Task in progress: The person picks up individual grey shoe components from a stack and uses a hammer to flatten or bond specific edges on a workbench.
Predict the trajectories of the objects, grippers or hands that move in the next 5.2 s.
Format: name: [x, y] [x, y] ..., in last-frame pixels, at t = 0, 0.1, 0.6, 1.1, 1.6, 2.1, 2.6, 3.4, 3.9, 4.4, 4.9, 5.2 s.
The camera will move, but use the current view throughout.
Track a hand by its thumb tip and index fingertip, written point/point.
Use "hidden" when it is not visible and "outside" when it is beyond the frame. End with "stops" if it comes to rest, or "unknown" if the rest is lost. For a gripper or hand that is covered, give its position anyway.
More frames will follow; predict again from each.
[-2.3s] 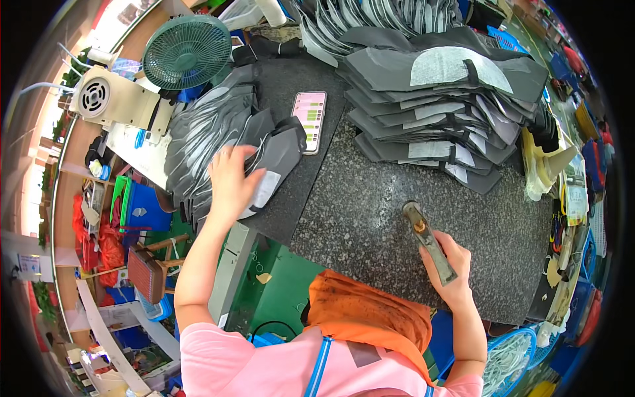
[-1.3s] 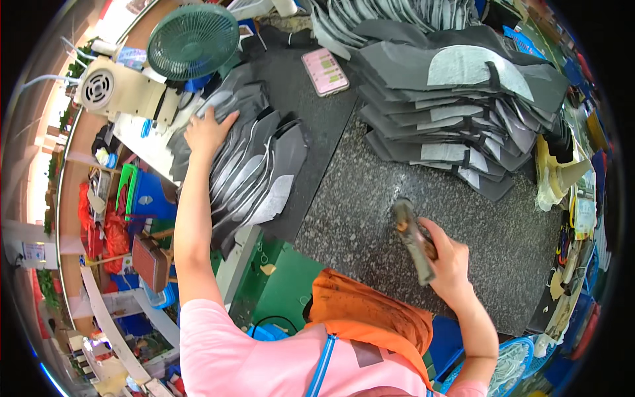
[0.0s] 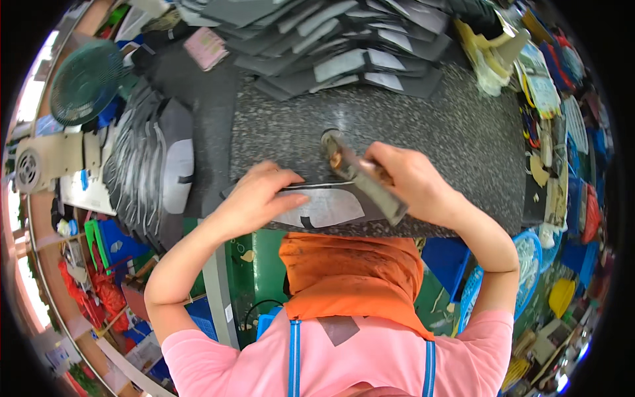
hammer with wooden handle: [365, 175] [394, 165] [433, 192] [435, 185] [412, 191] [453, 170] [426, 187] [414, 195] [406, 174] [385, 183] [357, 194] [332, 210]
grey shoe piece with white patch: [317, 205] [329, 197] [360, 182] [357, 176] [339, 187] [366, 191] [382, 189] [388, 184] [380, 188] [375, 194] [365, 203] [368, 191]
left hand: [300, 198]/[300, 179] [309, 191]/[303, 182] [373, 180]/[378, 169] [371, 183]/[385, 176] [353, 191]/[368, 182] [387, 171]/[372, 168] [365, 185]/[376, 175] [360, 176]/[369, 169] [344, 181]/[350, 174] [324, 193]/[330, 186] [296, 205]/[308, 192] [286, 196]/[292, 188]
right hand: [364, 180]/[372, 164] [390, 183]/[396, 164] [436, 198]/[441, 183] [432, 203]/[440, 193] [419, 194]/[429, 188] [437, 183]/[445, 175] [428, 195]/[439, 187] [414, 193]/[428, 186] [397, 185]/[415, 181] [380, 195]/[395, 186] [355, 192]/[374, 186] [341, 204]/[359, 194]

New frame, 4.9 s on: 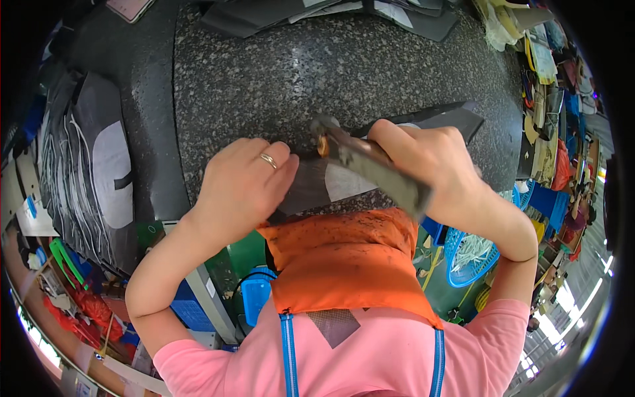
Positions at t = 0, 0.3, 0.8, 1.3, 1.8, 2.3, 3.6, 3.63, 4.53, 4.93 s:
hammer with wooden handle: [367, 162] [332, 183] [312, 176] [538, 160] [497, 113] [277, 125] [426, 129] [430, 132] [453, 155] [450, 161]
grey shoe piece with white patch: [369, 167] [369, 149] [362, 151] outside hidden hidden hidden hidden hidden hidden
grey shoe piece with white patch: [112, 174] [112, 174] [112, 174] [112, 174] [113, 163] [136, 163] [315, 173] [316, 176] [345, 167] [346, 168]
fanned stack of grey shoe pieces: [75, 179] [75, 179] [75, 179] [75, 179] [75, 179] [75, 178] [74, 155] stops
left hand: [276, 178]/[291, 160] [260, 169]/[269, 158] [260, 185]/[265, 170] [359, 35]/outside [124, 147]/[80, 138] [148, 154]/[129, 151] [238, 73]/[235, 69] [286, 100]/[279, 86] [396, 136]/[397, 130] [391, 138]/[397, 126]
right hand: [365, 159]/[388, 151] [343, 174]/[366, 160] [318, 175]/[342, 156] [522, 138]/[521, 134] [475, 108]/[475, 107] [282, 135]/[279, 112] [408, 144]/[421, 130] [410, 145]/[424, 132] [454, 169]/[457, 155] [455, 172]/[462, 164]

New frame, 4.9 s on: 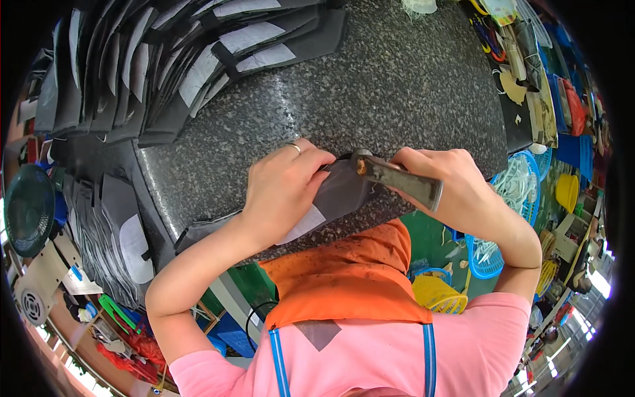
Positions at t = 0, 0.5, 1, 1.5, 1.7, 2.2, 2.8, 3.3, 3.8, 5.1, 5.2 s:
hammer with wooden handle: [393, 176] [375, 178] [382, 164] [378, 174] [387, 162] [400, 151] [368, 177] [337, 205] [319, 204] [354, 154] [441, 125]
grey shoe piece with white patch: [281, 216] [273, 221] [286, 226] [317, 201] [316, 205] [335, 181] [327, 187] [319, 200] [312, 206] [299, 207] [309, 193]
left hand: [324, 173]/[325, 160] [311, 197]/[315, 186] [304, 186]/[291, 184] [311, 177]/[321, 168] [303, 182]/[314, 172] [316, 167]/[328, 151] [297, 187]/[300, 176] [282, 203]/[285, 196] [264, 222]/[267, 215] [292, 242]/[262, 198] [309, 218]/[297, 171]
right hand: [401, 186]/[409, 173] [375, 181]/[393, 170] [382, 180]/[396, 167] [387, 173]/[399, 160] [389, 171]/[396, 155] [396, 152]/[404, 140] [362, 174]/[371, 160] [334, 198]/[349, 184] [318, 213]/[328, 197] [319, 172]/[328, 142] [386, 143]/[394, 122]

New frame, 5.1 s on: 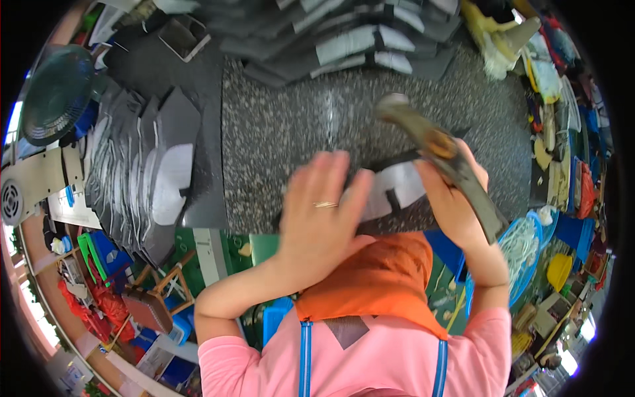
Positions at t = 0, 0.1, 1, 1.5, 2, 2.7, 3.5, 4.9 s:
hammer with wooden handle: [446, 161] [502, 162] [322, 168] [442, 179] [443, 189] [424, 192] [450, 177] [422, 182]
grey shoe piece with white patch: [385, 192] [399, 181] outside hidden hidden hidden hidden hidden
grey shoe piece with white patch: [173, 184] [173, 184] [239, 217] [354, 203] [366, 186] [364, 206] [412, 186] [398, 182]
left hand: [352, 228]/[357, 172] [383, 207]/[404, 157] [250, 202]/[239, 198] [390, 182]/[387, 176] [390, 178]/[399, 173] [368, 191]/[373, 186] [387, 173]/[396, 166] [354, 186]/[360, 179]
right hand: [414, 166]/[429, 146] [462, 164]/[471, 150] [325, 168]/[329, 151] [448, 191]/[455, 174] [449, 189]/[463, 186] [430, 190]/[444, 185] [454, 185]/[465, 176] [417, 187]/[429, 177]

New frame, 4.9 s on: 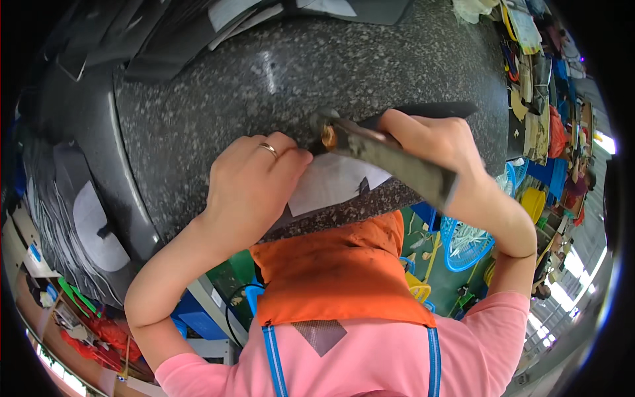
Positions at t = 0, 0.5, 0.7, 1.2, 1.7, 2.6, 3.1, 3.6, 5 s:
hammer with wooden handle: [381, 154] [334, 194] [324, 194] [282, 199] [413, 120] [354, 152] [272, 163] [432, 154] [431, 124]
grey shoe piece with white patch: [347, 174] [328, 178] [325, 179] [319, 181] [322, 155] hidden hidden hidden hidden
grey shoe piece with white patch: [97, 227] [97, 227] [97, 227] [97, 227] [97, 227] [99, 225] [203, 259] [299, 194] [355, 169]
left hand: [294, 169]/[299, 161] [255, 193]/[263, 183] [240, 198]/[245, 189] [220, 208]/[218, 203] [286, 206]/[271, 156] [116, 197]/[83, 201] [250, 201]/[234, 184] [354, 135]/[353, 129] [367, 119]/[351, 112]
right hand: [375, 161]/[390, 147] [334, 182]/[362, 164] [316, 191]/[346, 171] [284, 197]/[312, 175] [376, 131]/[390, 112] [342, 141]/[353, 131] [279, 175]/[283, 145] [445, 167]/[446, 149] [432, 137]/[443, 130]

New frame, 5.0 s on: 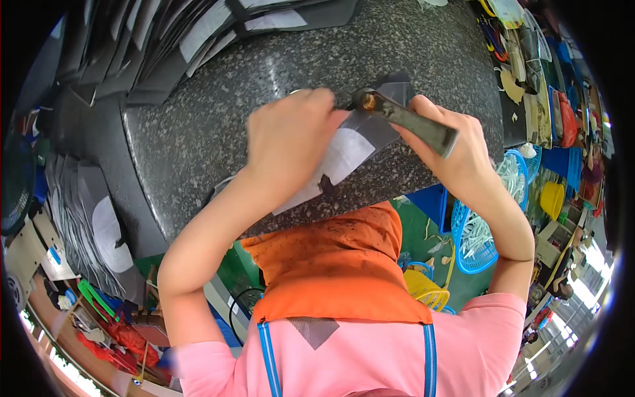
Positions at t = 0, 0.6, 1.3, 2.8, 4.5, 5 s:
hammer with wooden handle: [403, 117] [392, 145] [377, 144] [280, 203] [345, 96] [132, 163]
grey shoe piece with white patch: [110, 234] [110, 234] [110, 234] [110, 234] [115, 229] [142, 249]
left hand: [335, 121]/[320, 116] [312, 157]/[316, 144] [301, 143]/[304, 132] [232, 204]/[233, 195] [122, 205]/[92, 207] [139, 197]/[121, 186]
right hand: [406, 129]/[416, 121] [393, 139]/[402, 128] [382, 141]/[391, 128] [285, 188]/[313, 166] [334, 113]/[338, 94] [148, 164]/[136, 148]

